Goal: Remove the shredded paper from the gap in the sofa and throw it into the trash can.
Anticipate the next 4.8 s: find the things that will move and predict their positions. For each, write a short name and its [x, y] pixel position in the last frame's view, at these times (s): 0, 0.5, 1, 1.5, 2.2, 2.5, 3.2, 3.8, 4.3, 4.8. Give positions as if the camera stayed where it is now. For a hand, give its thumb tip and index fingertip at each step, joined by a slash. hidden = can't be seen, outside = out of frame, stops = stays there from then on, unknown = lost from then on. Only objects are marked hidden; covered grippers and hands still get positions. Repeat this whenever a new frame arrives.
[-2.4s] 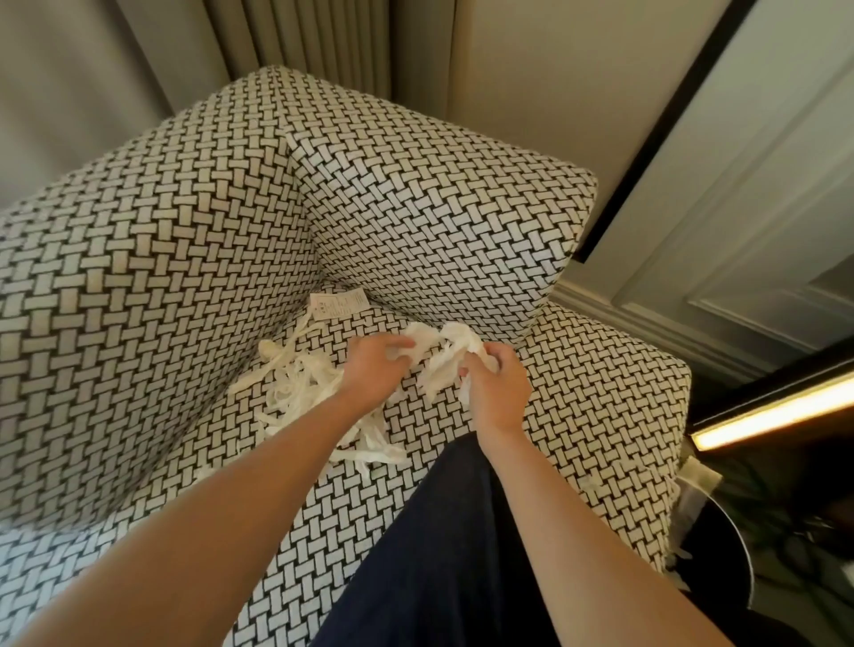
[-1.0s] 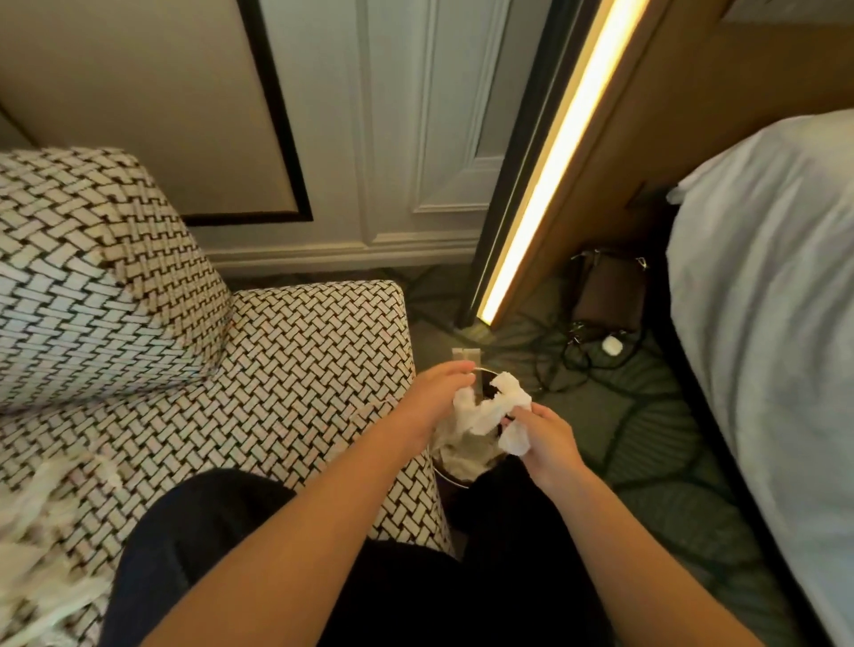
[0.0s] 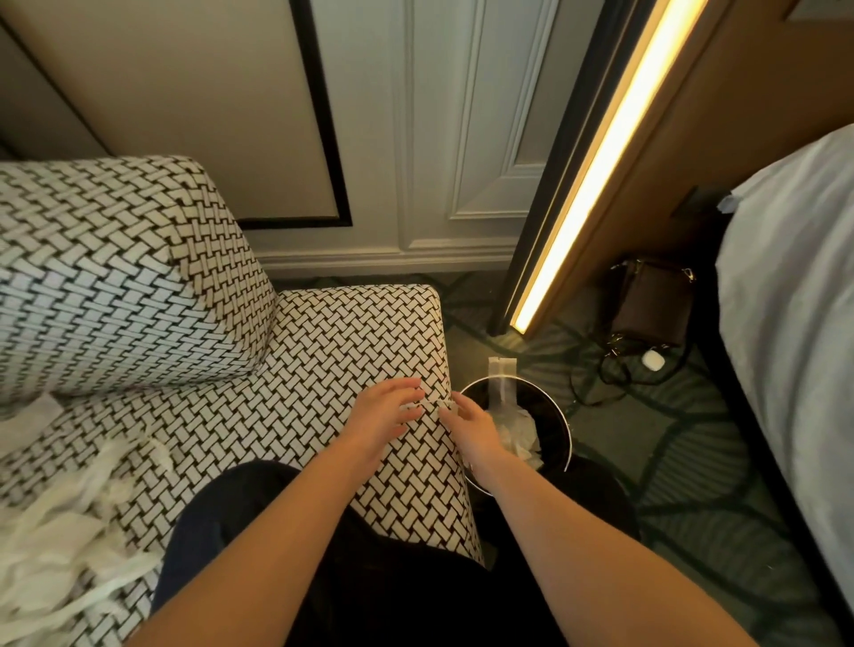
thin white paper strip: [438, 404] [500, 384] [508, 388] hidden hidden hidden hidden hidden hidden hidden
bunch of shredded white paper: [60, 567] [60, 567] [60, 567] [60, 567] [60, 567] [60, 567] [66, 581] [31, 632] outside outside
torn white paper piece: hidden hidden hidden hidden hidden hidden hidden hidden [53, 588] [111, 577]
left hand: [415, 391]/[424, 379] [410, 392]/[421, 384] [423, 392]/[435, 382] [356, 370]/[371, 354] outside/[3, 489] outside [92, 577]/[104, 527] [60, 605]/[58, 618] outside outside
right hand: [436, 409]/[452, 393] [516, 382]/[514, 384] [509, 415]/[509, 383] [472, 361]/[467, 350] [93, 464]/[90, 457] [144, 507]/[133, 465] [76, 477]/[80, 483] [85, 463]/[79, 474] [38, 569]/[12, 521] [123, 579]/[100, 550]

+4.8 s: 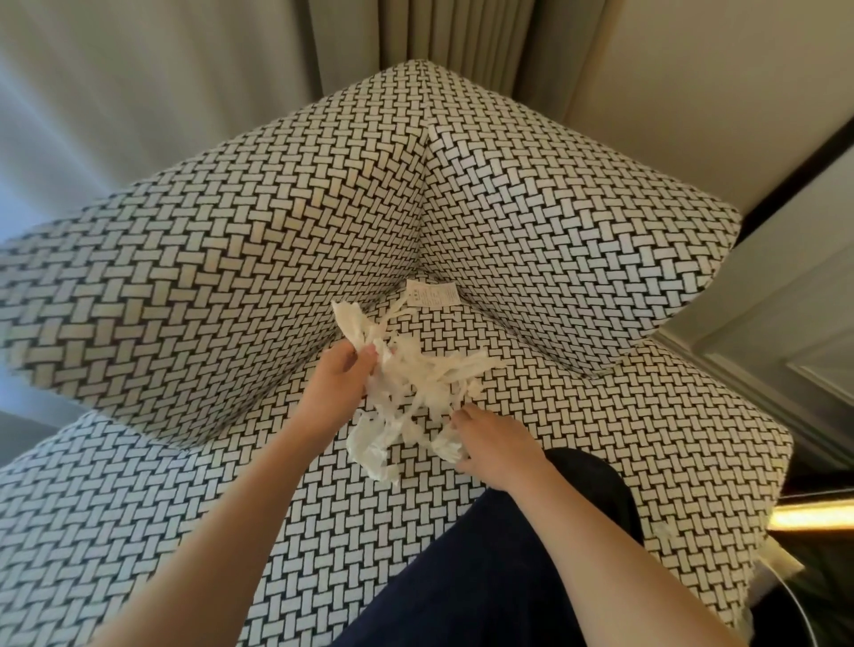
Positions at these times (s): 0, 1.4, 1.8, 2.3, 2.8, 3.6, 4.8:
bunch of shredded white paper: [371, 358] [650, 336] [837, 477] outside outside hidden hidden
torn white paper piece: [448, 440] [746, 422] outside outside outside hidden hidden
left hand: [374, 345]/[390, 352] [658, 323]/[644, 342] outside outside outside outside [319, 421]/[323, 413]
right hand: [457, 449]/[450, 416] [741, 431]/[722, 433] outside outside outside outside [364, 488]/[346, 440]

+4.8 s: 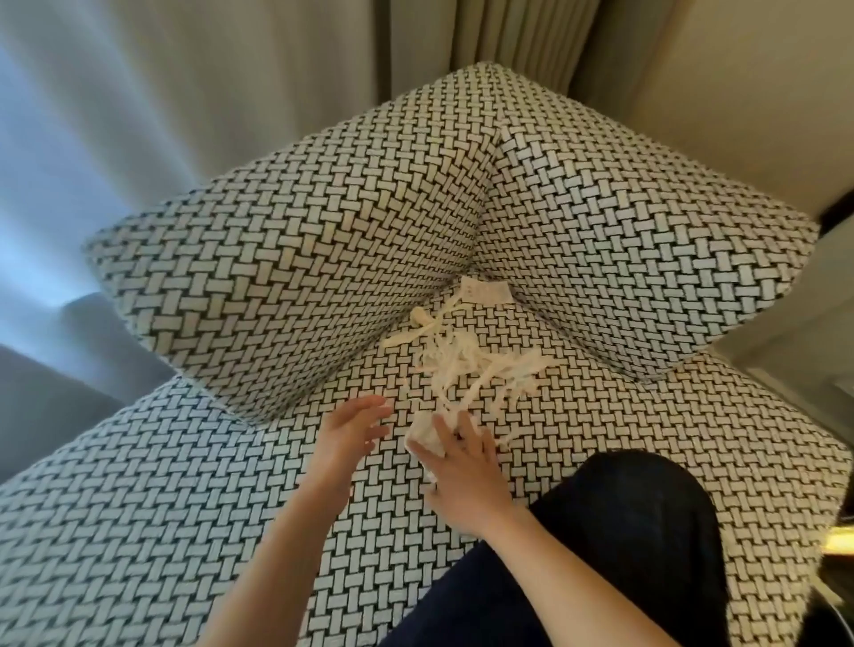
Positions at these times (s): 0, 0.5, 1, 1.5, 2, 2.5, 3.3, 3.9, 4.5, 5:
crumpled white paper wad: [430, 432] [471, 426] [558, 409] [598, 385] [612, 375] [630, 384] outside outside outside outside
bunch of shredded white paper: [510, 367] [510, 367] [510, 367] [510, 367] [516, 378] [514, 387] [828, 444] outside outside outside
left hand: [388, 406]/[390, 399] [408, 409]/[413, 400] [490, 443]/[461, 389] [473, 418]/[487, 411] [498, 404]/[521, 391] [494, 409]/[503, 385] [805, 432]/[829, 412] outside outside outside
right hand: [423, 475]/[406, 427] [466, 435]/[457, 421] [559, 402]/[549, 389] [606, 387]/[599, 375] [616, 375]/[616, 362] [636, 383]/[629, 369] outside outside outside outside

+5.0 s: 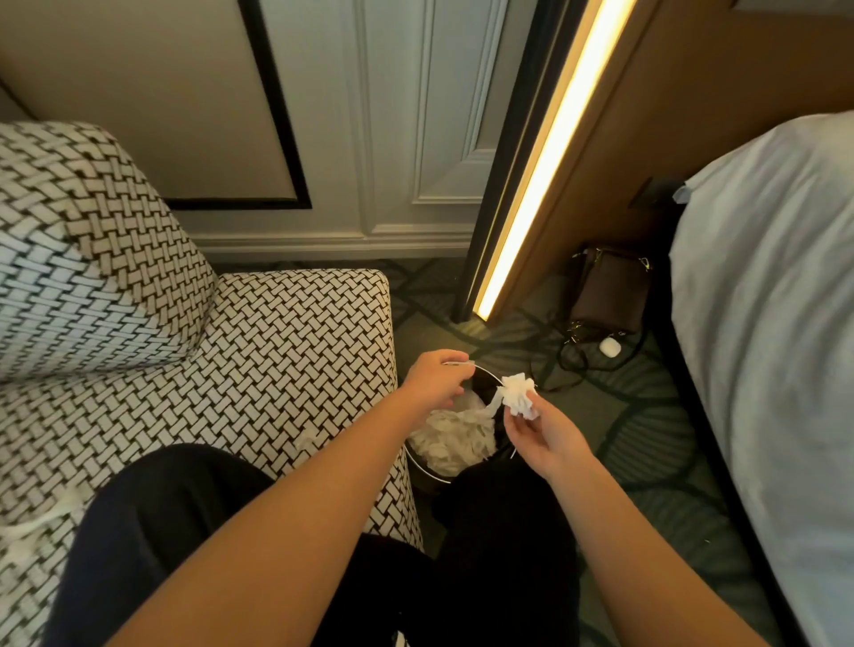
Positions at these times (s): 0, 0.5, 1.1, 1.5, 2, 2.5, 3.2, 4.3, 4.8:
crumpled white paper wad: [516, 395] [450, 410] hidden hidden hidden hidden hidden hidden hidden
twisted white paper shreds: [33, 523] [33, 523] [33, 523] [33, 523] [33, 523] [33, 523] outside [26, 479] [184, 352]
small white paper scrap: outside outside outside outside outside outside outside outside [31, 401]
left hand: [471, 366]/[468, 354] [432, 371]/[436, 360] [146, 367]/[178, 349] outside outside outside outside outside [40, 406]/[31, 392]
right hand: [519, 391]/[513, 390] [505, 373]/[493, 377] [285, 346]/[277, 338] outside outside outside outside outside [124, 393]/[119, 382]

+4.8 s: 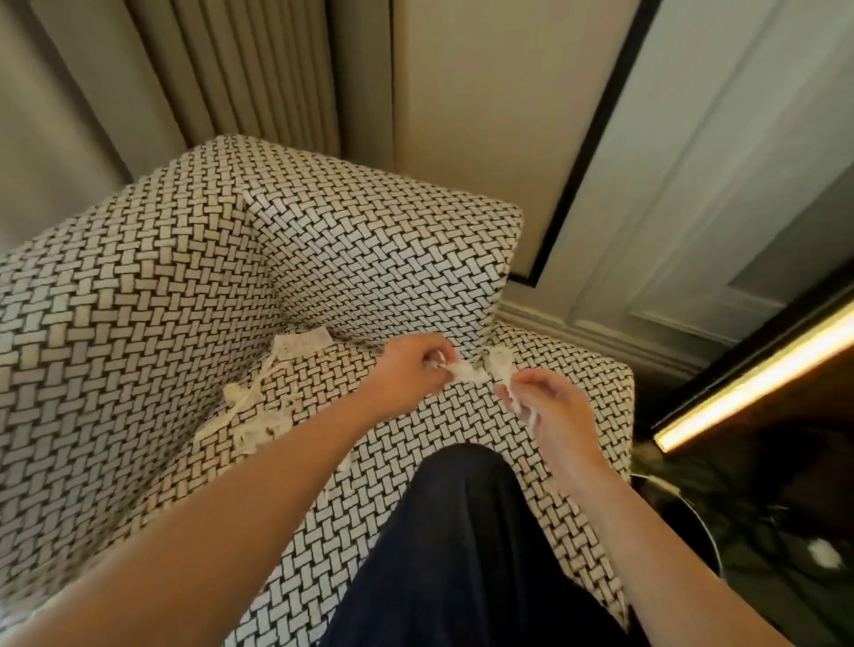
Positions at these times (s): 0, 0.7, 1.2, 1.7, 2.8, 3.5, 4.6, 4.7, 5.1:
twisted white paper shreds: [504, 374] [724, 500] [730, 533] hidden hidden hidden hidden hidden hidden
small white paper scrap: [462, 371] [694, 479] hidden hidden hidden hidden hidden hidden hidden
tiny white paper scrap: [344, 462] [344, 462] [344, 462] [344, 462] [344, 462] [329, 479] [335, 448] stops
left hand: [451, 374]/[458, 364] [678, 488]/[673, 465] [736, 502]/[709, 468] [735, 479]/[719, 456] [290, 401]/[304, 395] [265, 474]/[230, 430] [337, 494]/[254, 448] [339, 491]/[259, 450] [301, 495]/[310, 491]
right hand: [508, 390]/[506, 381] [727, 514]/[729, 507] [738, 519]/[727, 519] [753, 509]/[740, 495] [347, 417]/[341, 407] [329, 478]/[318, 479] [335, 445]/[331, 439] stops

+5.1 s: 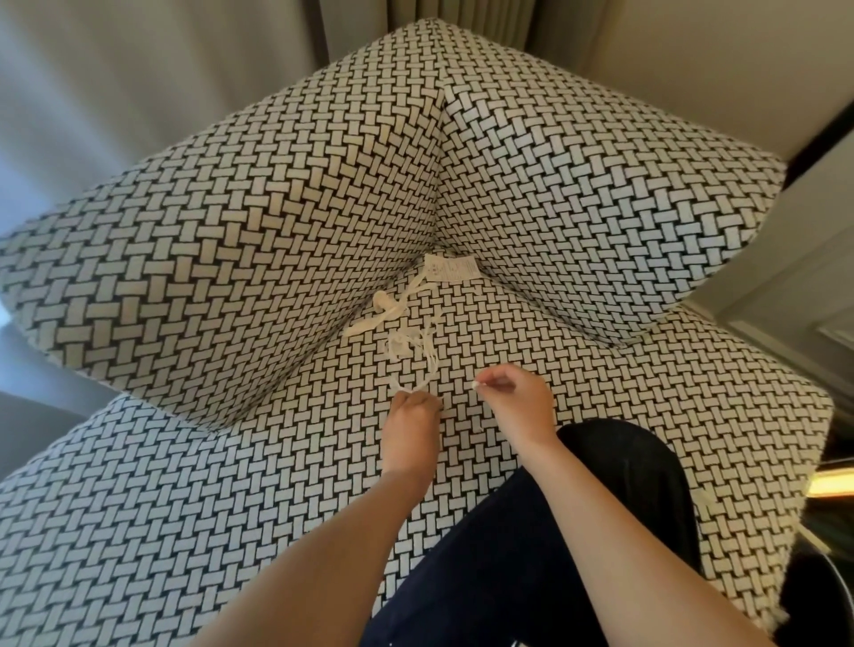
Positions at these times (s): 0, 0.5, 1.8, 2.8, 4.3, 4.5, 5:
tiny white paper scrap: [476, 384] [452, 394] [472, 373] [477, 368] outside hidden hidden
tangle of long white paper strips: [387, 310] [387, 310] [392, 313] [439, 359] outside hidden hidden
left hand: [428, 416]/[437, 415] [451, 389]/[437, 383] [408, 351]/[417, 330] [434, 373]/[426, 355] outside outside outside/[846, 454]
right hand: [477, 381]/[472, 374] [448, 391]/[450, 369] [473, 377]/[472, 368] [475, 374]/[476, 365] outside outside outside

